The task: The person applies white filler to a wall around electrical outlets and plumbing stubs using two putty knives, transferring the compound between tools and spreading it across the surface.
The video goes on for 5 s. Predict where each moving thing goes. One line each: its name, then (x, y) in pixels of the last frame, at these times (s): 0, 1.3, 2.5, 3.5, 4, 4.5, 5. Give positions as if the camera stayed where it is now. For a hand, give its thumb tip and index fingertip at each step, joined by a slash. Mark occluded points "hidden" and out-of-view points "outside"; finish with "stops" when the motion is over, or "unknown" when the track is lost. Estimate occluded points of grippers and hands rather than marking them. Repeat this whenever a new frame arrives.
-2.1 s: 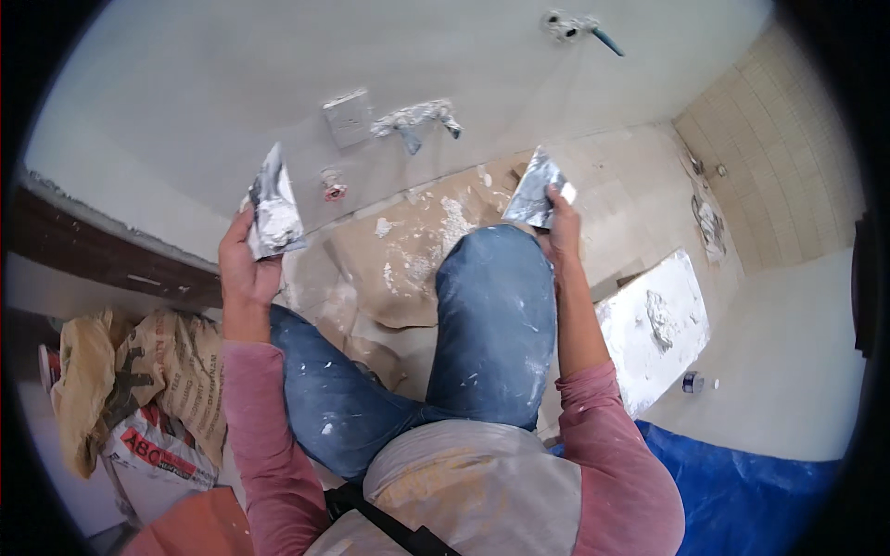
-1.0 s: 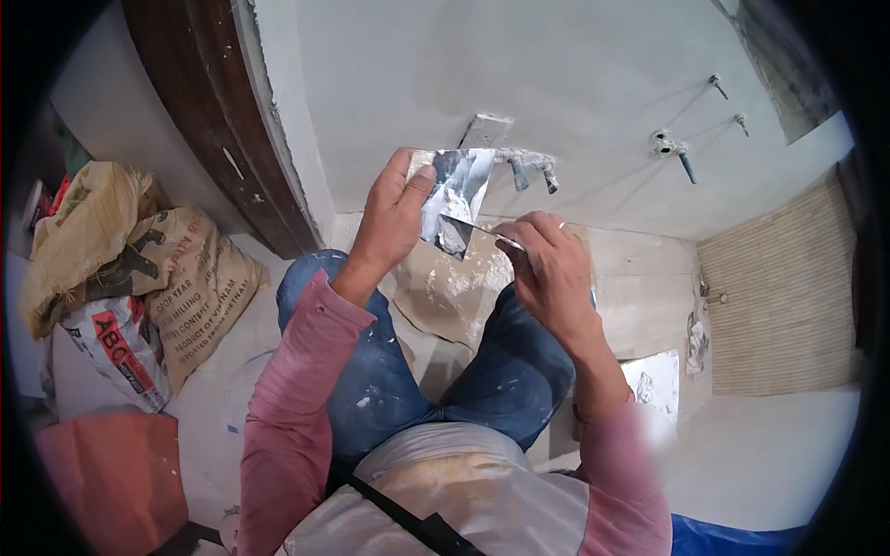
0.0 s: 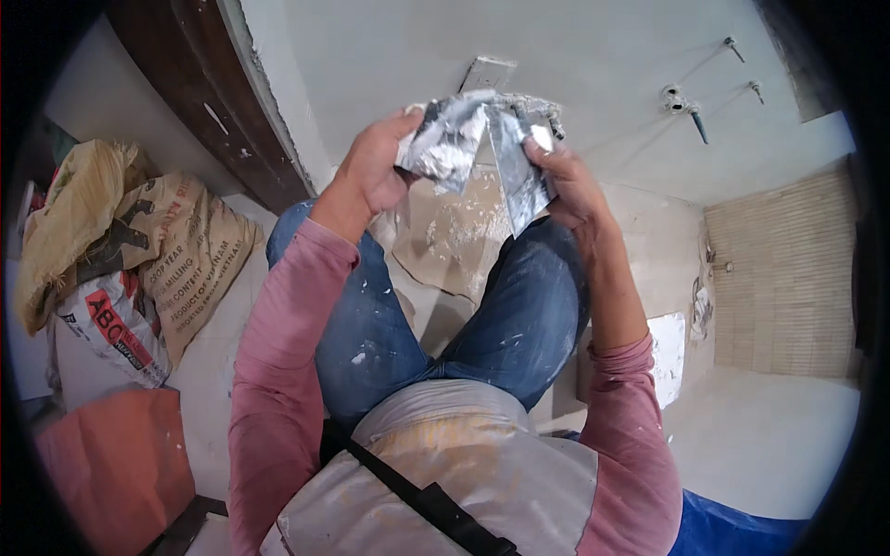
metal putty knife with filler lumps: (445, 139) (404, 107) (380, 118) (392, 123) (387, 121) (378, 117) (375, 119)
smeared metal putty knife: (519, 167) hidden (451, 207) (442, 207) (434, 213) (441, 210) (492, 152)
left hand: (420, 112)/(445, 112) (361, 88)/(381, 83) (337, 100)/(356, 92) (351, 100)/(367, 95) (346, 99)/(365, 92) (337, 100)/(360, 91) (332, 100)/(355, 93)
right hand: (531, 138)/(517, 139) (462, 193)/(464, 189) (467, 197)/(472, 204) (448, 192)/(458, 195) (443, 202)/(447, 207) (453, 205)/(454, 201) (495, 153)/(494, 154)

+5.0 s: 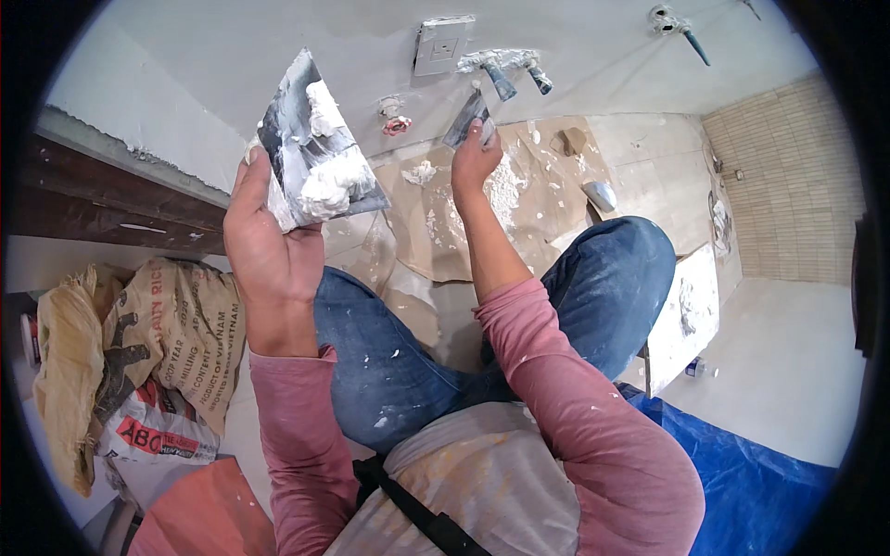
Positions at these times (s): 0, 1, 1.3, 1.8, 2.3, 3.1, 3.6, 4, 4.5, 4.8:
metal putty knife with filler lumps: (314, 153) (310, 153) (310, 152) (314, 153) (315, 152) (295, 158) (295, 158) (312, 151) (297, 160) (306, 151)
smeared metal putty knife: (470, 121) (435, 96) (450, 119) (444, 103) (453, 114) (496, 102) (503, 109) (484, 118) (463, 115) (498, 95)
right hand: (474, 121)/(472, 121) (418, 118)/(433, 85) (442, 130)/(454, 108) (433, 118)/(449, 88) (446, 133)/(457, 108) (484, 119)/(502, 94) (493, 125)/(509, 104) (474, 125)/(488, 112) (465, 126)/(476, 111) (491, 101)/(507, 89)

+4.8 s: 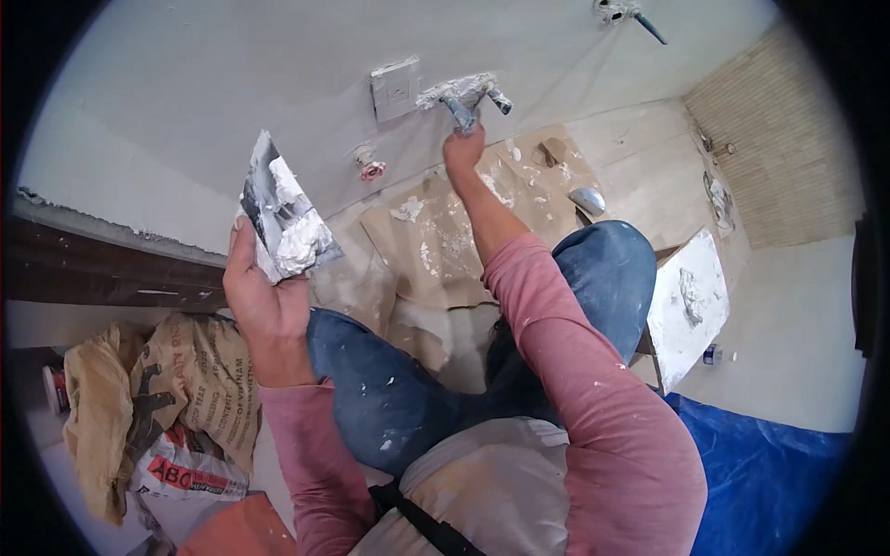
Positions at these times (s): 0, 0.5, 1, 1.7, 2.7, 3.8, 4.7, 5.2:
metal putty knife with filler lumps: (282, 215) (282, 214) (275, 216) (256, 217) (251, 217) (295, 211) (304, 210) (330, 206)
smeared metal putty knife: (466, 122) (443, 155) (415, 153) (392, 141) (385, 205) (692, 171) (670, 277) (663, 298)
left hand: (237, 221)/(255, 193) (240, 217)/(256, 190) (229, 225)/(243, 198) (213, 230)/(227, 205) (215, 232)/(225, 209) (259, 205)/(276, 185) (266, 199)/(283, 181) (277, 200)/(296, 179)
right hand: (460, 129)/(474, 114) (434, 157)/(445, 148) (418, 155)/(420, 151) (412, 145)/(407, 134) (392, 192)/(387, 185) (704, 146)/(694, 168) (653, 288)/(652, 289) (666, 279)/(670, 291)

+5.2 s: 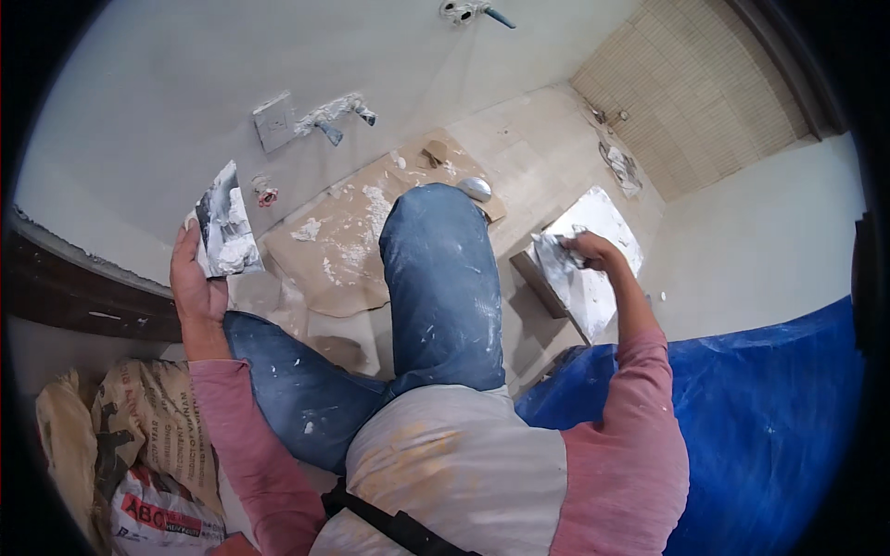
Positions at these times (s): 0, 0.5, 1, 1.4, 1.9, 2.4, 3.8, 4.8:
metal putty knife with filler lumps: (224, 229) (232, 188) (213, 212) (209, 207) (186, 214) (176, 219) (242, 221) (260, 237)
smeared metal putty knife: (555, 254) (547, 103) (268, 139) (317, 111) (314, 102) (289, 119) (289, 164) (267, 219)
left hand: (184, 230)/(196, 212) (197, 183)/(217, 165) (187, 214)/(200, 196) (183, 210)/(195, 193) (169, 217)/(180, 204) (161, 222)/(173, 208) (203, 209)/(218, 194) (237, 213)/(252, 207)
right hand: (552, 236)/(561, 247) (559, 102)/(543, 95) (278, 137)/(280, 129) (344, 90)/(308, 100) (370, 71)/(316, 83) (318, 87)/(292, 110) (320, 176)/(301, 163) (315, 241)/(280, 237)

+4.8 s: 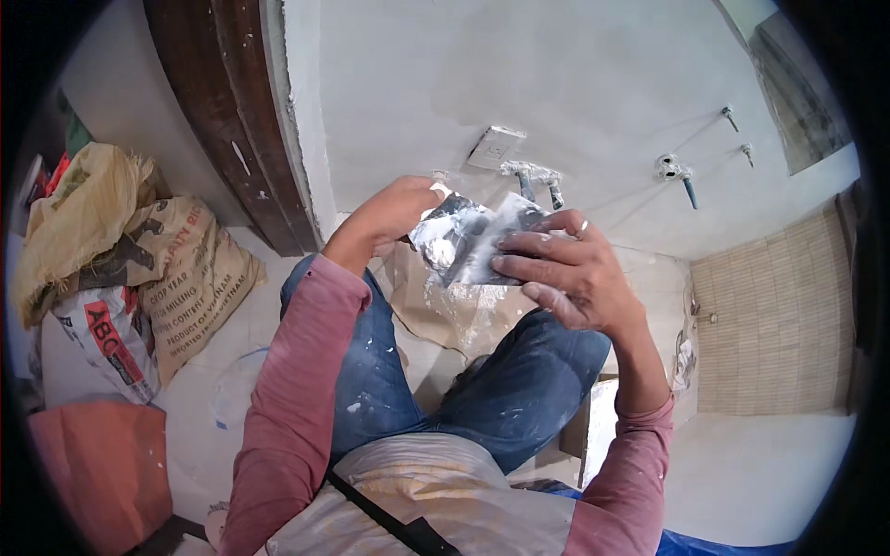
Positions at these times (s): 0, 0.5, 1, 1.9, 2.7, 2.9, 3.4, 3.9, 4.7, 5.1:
metal putty knife with filler lumps: (445, 232) (444, 227) (430, 181) (416, 174) (418, 172) (417, 173) (422, 175) (415, 176) (413, 175) (423, 176)
smeared metal putty knife: (501, 240) (487, 242) (571, 68) hidden hidden hidden hidden hidden hidden hidden
left hand: (444, 197)/(456, 204) (434, 196)/(447, 201) (404, 159)/(419, 159) (385, 152)/(402, 151) (387, 151)/(403, 149) (388, 152)/(406, 149) (396, 153)/(411, 152) (389, 152)/(405, 151) (388, 151)/(405, 151) (396, 152)/(412, 154)
right hand: (523, 289)/(501, 264) (502, 287)/(485, 266) (618, 76)/(591, 59) unknown

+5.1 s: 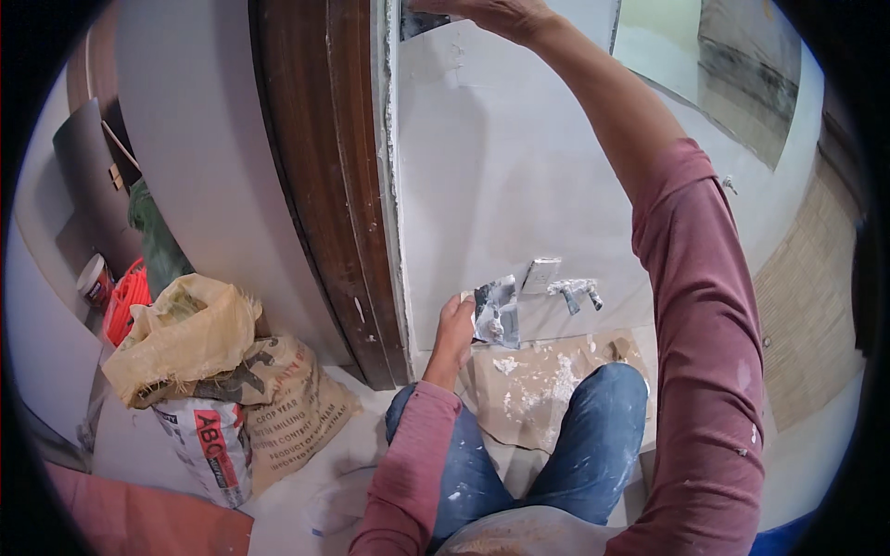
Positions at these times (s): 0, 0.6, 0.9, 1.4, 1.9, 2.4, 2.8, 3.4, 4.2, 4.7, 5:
smeared metal putty knife: (421, 21) (485, 22) (473, 30) (450, 47) (445, 0) (450, 93) (447, 113) (444, 136) (528, 312) (546, 331) (550, 265)
left hand: (471, 296)/(482, 296) (473, 297)/(484, 294) (476, 295)/(486, 292) (474, 298)/(483, 295) (479, 297)/(487, 296) (476, 299)/(485, 296) (480, 300)/(489, 297) (485, 299)/(493, 297) (452, 297)/(462, 291) (468, 293)/(477, 292) (474, 293)/(482, 290)
right hand: (451, 8)/(415, 4) (511, 17)/(479, 7) outside (454, 72)/(448, 51) (469, 19)/(453, 0) (440, 108)/(430, 91) outside (432, 158)/(425, 139) (555, 331)/(534, 306) (555, 310)/(553, 317) (555, 262)/(557, 265)

